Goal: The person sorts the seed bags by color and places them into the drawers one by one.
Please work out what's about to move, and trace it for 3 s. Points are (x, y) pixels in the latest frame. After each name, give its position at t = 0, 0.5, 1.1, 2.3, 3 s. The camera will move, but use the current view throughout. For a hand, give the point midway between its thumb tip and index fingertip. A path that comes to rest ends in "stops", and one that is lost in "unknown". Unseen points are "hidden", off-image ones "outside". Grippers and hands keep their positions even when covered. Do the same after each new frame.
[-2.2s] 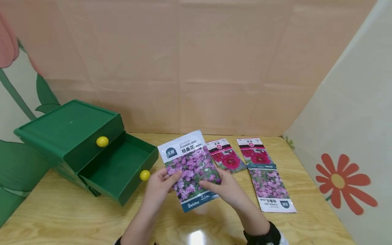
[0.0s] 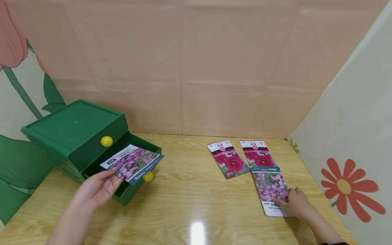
purple flower seed packet: (132, 164) (128, 160) stops
purple flower seed packet: (273, 191) (273, 190) (272, 190) (273, 188) (273, 182)
left hand: (128, 167) (126, 164) (119, 162) (114, 157) (120, 158)
right hand: (291, 195) (291, 194) (291, 194) (296, 190) (293, 182)

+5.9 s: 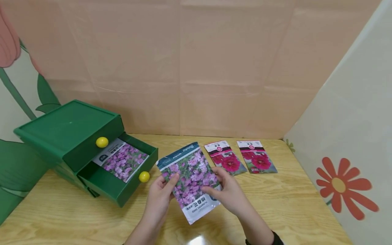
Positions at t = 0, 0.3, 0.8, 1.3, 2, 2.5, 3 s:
purple flower seed packet: (191, 182) (190, 182) (186, 181) (166, 177) (146, 170) (131, 165) hidden
left hand: (189, 172) (187, 172) (181, 171) (158, 164) unknown
right hand: (213, 180) (212, 181) (212, 181) (217, 172) (238, 160) (263, 150) unknown

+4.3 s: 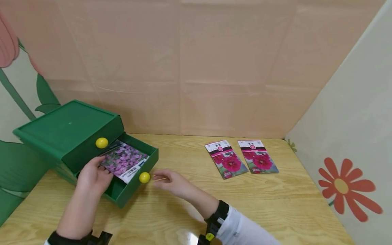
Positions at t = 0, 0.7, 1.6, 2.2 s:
left hand: (113, 156) (119, 153) (76, 110) unknown
right hand: (163, 179) (155, 178) (155, 178) unknown

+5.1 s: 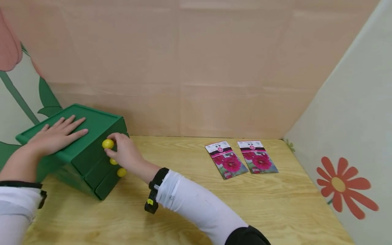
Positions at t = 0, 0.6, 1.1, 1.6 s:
right hand: (116, 145) (119, 146) (129, 149) unknown

